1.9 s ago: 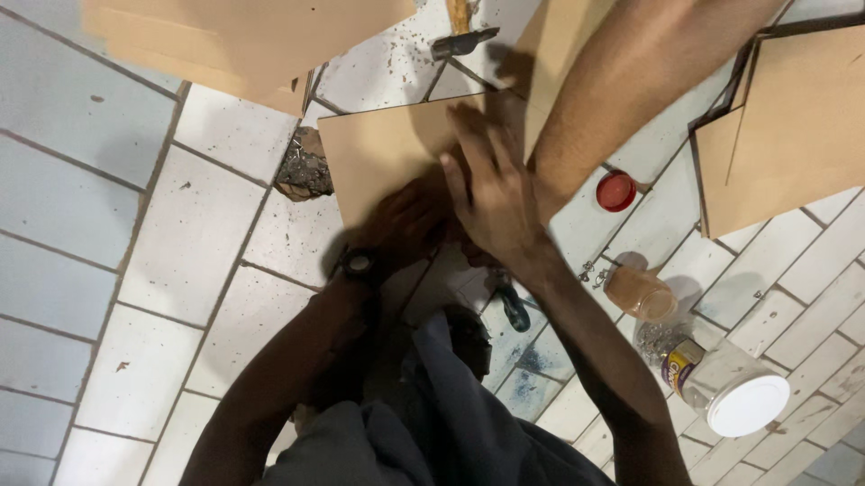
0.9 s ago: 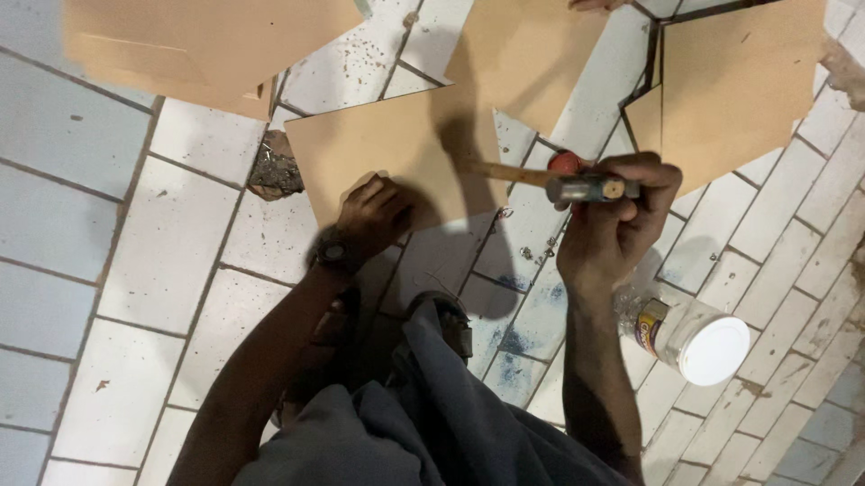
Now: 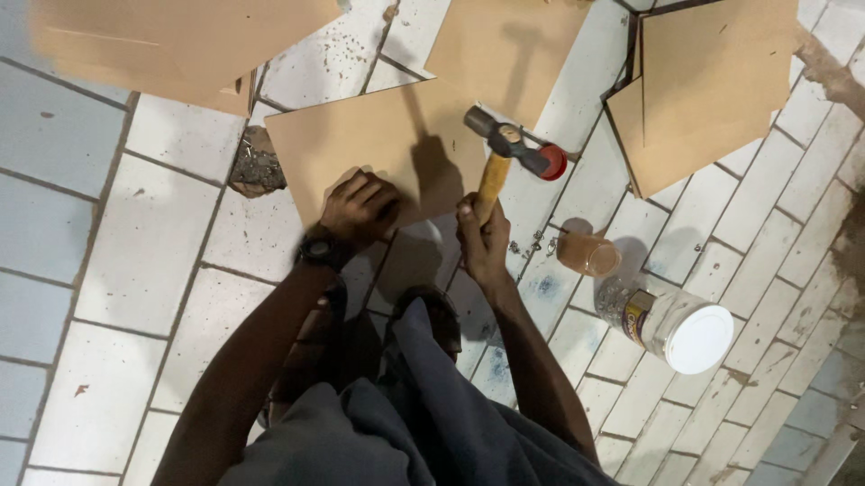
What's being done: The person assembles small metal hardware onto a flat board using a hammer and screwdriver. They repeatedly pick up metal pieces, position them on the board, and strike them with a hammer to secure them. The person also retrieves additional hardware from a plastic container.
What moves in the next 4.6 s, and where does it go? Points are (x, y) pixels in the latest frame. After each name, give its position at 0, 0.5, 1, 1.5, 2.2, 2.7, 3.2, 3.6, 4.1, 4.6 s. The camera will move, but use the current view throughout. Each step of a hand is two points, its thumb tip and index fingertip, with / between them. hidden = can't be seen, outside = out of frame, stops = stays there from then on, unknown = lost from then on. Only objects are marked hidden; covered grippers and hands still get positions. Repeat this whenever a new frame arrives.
wooden-handled hammer: (496, 169) (718, 265) (468, 251) (506, 256) (438, 241) (436, 226) (478, 302) (489, 304) (499, 277) (499, 277)
tan board with metal hangers: (376, 155) (380, 164) (380, 160) (378, 157) (380, 155) (385, 157) (402, 177) (425, 191) (443, 223) (451, 215)
left hand: (396, 208)/(395, 194) (393, 210)/(396, 195) (361, 201)/(361, 184) (359, 196)/(357, 179) (368, 184)/(358, 169) (374, 195)/(358, 171) (394, 233)/(396, 195) (324, 206)/(325, 190) (336, 222)/(323, 201) (352, 246)/(320, 213)
right hand: (463, 204)/(461, 204) (598, 275)/(600, 230) (480, 297)/(471, 289) (481, 278)/(478, 274) (440, 281)/(455, 259) (449, 277)/(455, 266) (473, 345)/(492, 326) (488, 316)/(499, 297) (447, 313)/(462, 281) (463, 307)/(465, 283)

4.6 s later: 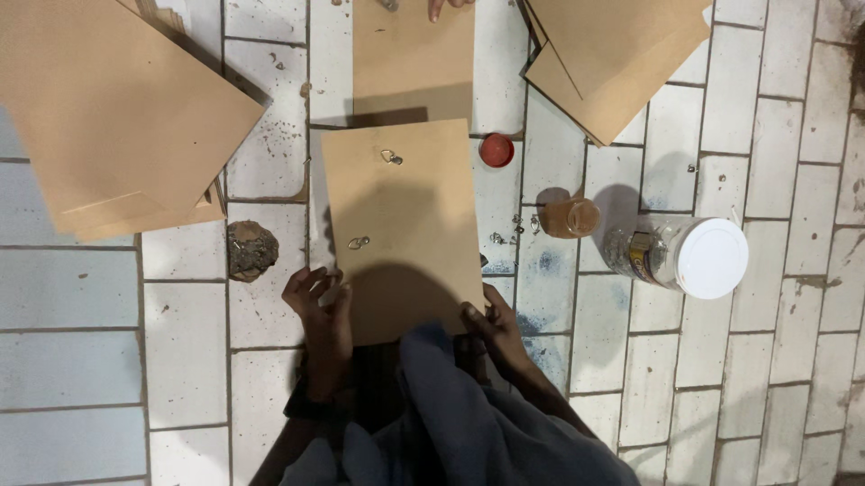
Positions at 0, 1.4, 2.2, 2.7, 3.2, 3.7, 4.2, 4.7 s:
tan board with metal hangers: (403, 229) (391, 262) (560, 91) (560, 91) hidden hidden hidden hidden
tan board with punched holes: (122, 101) (122, 101) (122, 101) (138, 174) (255, 234) (297, 241) stops
left hand: (345, 288)/(309, 270) (349, 310)/(324, 295) (343, 296)/(331, 279) (208, 176)/(161, 141) (273, 343)/(276, 318) (349, 350)/(334, 323) (413, 365)/(414, 342) (422, 372)/(428, 356)
right hand: (467, 307)/(463, 284) (458, 328)/(455, 307) (497, 276)/(481, 272) (455, 329)/(446, 328) (468, 312)/(463, 308) (515, 281)/(515, 264) (517, 267)/(513, 252) (499, 249)/(504, 244)

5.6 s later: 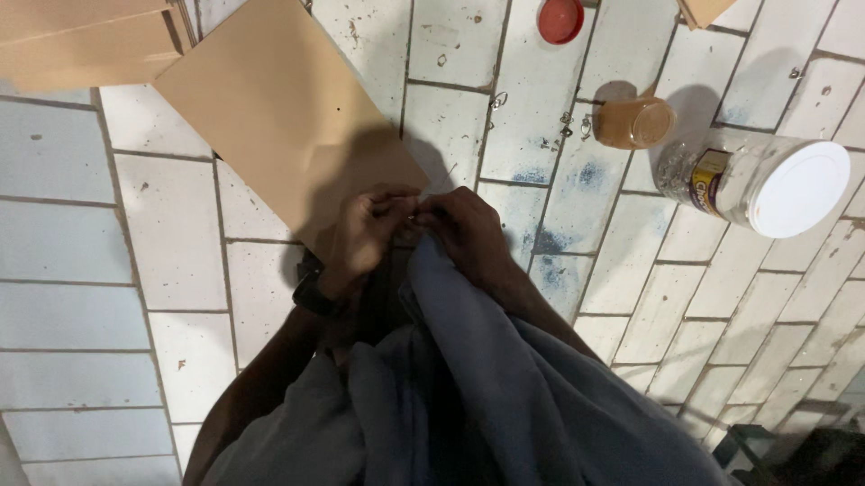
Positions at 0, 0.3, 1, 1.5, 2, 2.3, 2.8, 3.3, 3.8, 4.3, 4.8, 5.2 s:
small metal hanger clip: hidden hidden hidden hidden (469, 196) (427, 211) (423, 207) (442, 203) (415, 202) (425, 226) (429, 216) (463, 198)
left hand: (411, 203)/(418, 192) (414, 205)/(420, 196) (422, 267)/(465, 230) (456, 255)/(474, 231) (434, 217)/(434, 191) (425, 227)/(429, 211) (414, 214)/(410, 200) (427, 210)/(428, 196) (413, 210)/(409, 199) (421, 231)/(419, 223) (427, 221)/(426, 210) (453, 204)/(449, 188)
right hand: (423, 220)/(426, 205) (443, 216)/(440, 208) (526, 172)/(533, 159) (569, 142)/(578, 130) (487, 200)/(482, 191) (436, 220)/(435, 211) (440, 219)/(436, 211) (458, 205)/(455, 200) (460, 191)/(462, 184) (564, 163)/(570, 154) (573, 157)/(577, 152) (475, 206)/(506, 190)

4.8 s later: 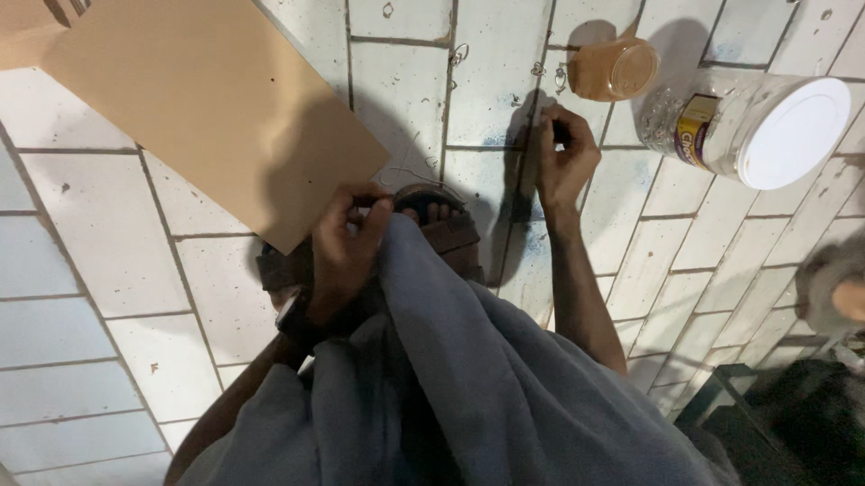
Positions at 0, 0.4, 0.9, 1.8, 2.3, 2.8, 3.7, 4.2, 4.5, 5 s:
small amber plastic jar: (612, 70) (612, 70) (612, 70) (612, 70) (612, 70) (589, 75) (626, 60) stops
small metal hanger clip: (388, 197) (420, 178) (408, 183) (385, 203) (378, 201) (381, 199) (418, 195) (377, 207) (396, 206) (399, 206)
left hand: (387, 204)/(385, 191) (409, 186)/(403, 168) (397, 195)/(392, 173) (380, 210)/(377, 199) (373, 206)/(369, 195) (378, 205)/(373, 194) (404, 197)/(399, 180) (371, 212)/(366, 200) (390, 214)/(387, 200) (393, 214)/(390, 203)
right hand: (546, 116)/(549, 109) (435, 185)/(466, 165) (426, 188)/(454, 173) (516, 116)/(517, 97) (576, 115)/(581, 109) (545, 115)/(555, 111) (428, 204)/(426, 194) (553, 99)/(562, 84) (517, 113)/(524, 108) (566, 99)/(563, 96)

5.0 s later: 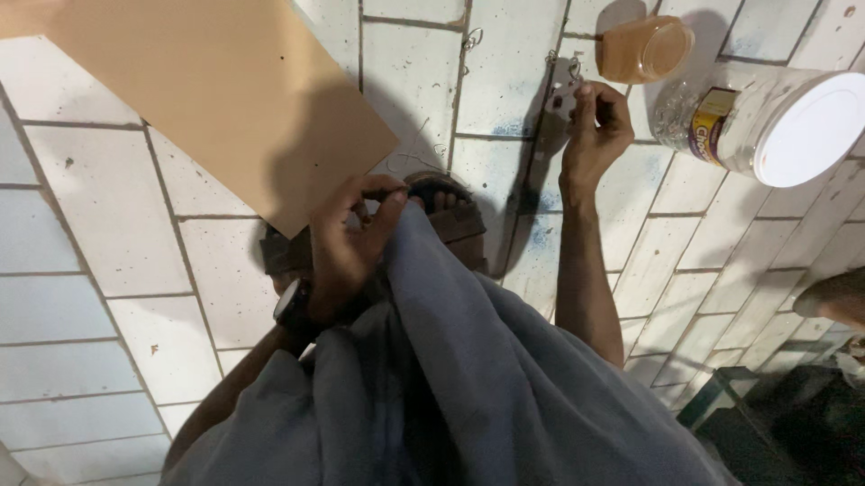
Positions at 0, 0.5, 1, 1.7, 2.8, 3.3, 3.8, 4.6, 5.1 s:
tan board with punched holes: (219, 81) (219, 81) (219, 81) (219, 81) (247, 97) (286, 106) (292, 111) (297, 114) (313, 97)
small metal hanger clip: (407, 190) (407, 188) (410, 176) (413, 179) (422, 158) (388, 148) (351, 170) (346, 172) hidden
left hand: (400, 198)/(398, 187) (401, 195)/(398, 182) (405, 182)/(404, 170) (397, 185)/(398, 161) (337, 190)/(296, 158) (272, 166)/(247, 160) (288, 164)/(264, 166) (291, 163)/(258, 163) (309, 158)/(290, 143)
right hand: (580, 89)/(576, 86) (552, 92)/(557, 86) (469, 149)/(477, 125) (421, 186)/(426, 180) (426, 157)/(423, 149) (405, 141)/(398, 128) (359, 154)/(353, 154) (348, 153)/(346, 140) (369, 215)/(358, 166)

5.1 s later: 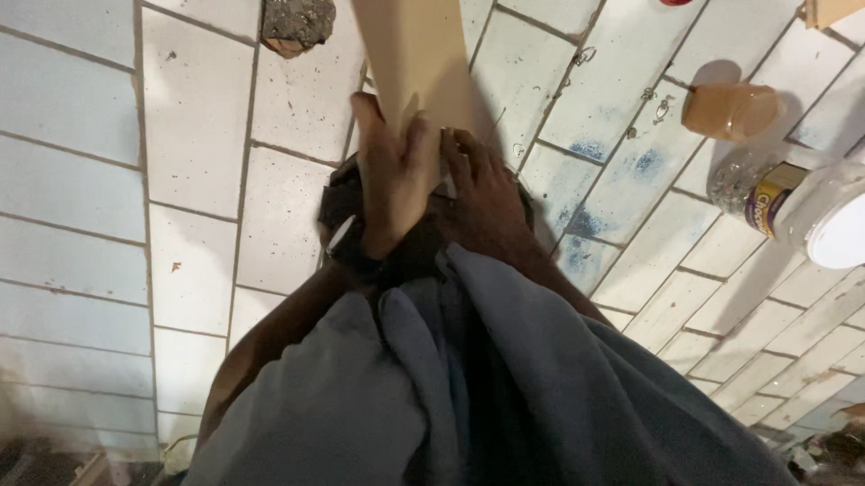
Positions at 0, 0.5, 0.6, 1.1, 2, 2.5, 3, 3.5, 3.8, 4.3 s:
tan board with punched holes: (419, 65) (501, 53) (491, 47) outside outside outside outside outside outside outside
left hand: (427, 114)/(404, 97) (491, 124)/(486, 100) (480, 119)/(476, 105) (458, 73)/(452, 61) (452, 61)/(449, 54) outside unknown
right hand: (444, 189)/(453, 140) (505, 136)/(489, 134) (503, 128)/(489, 126) (529, 164)/(529, 151) (537, 215)/(545, 193) unknown

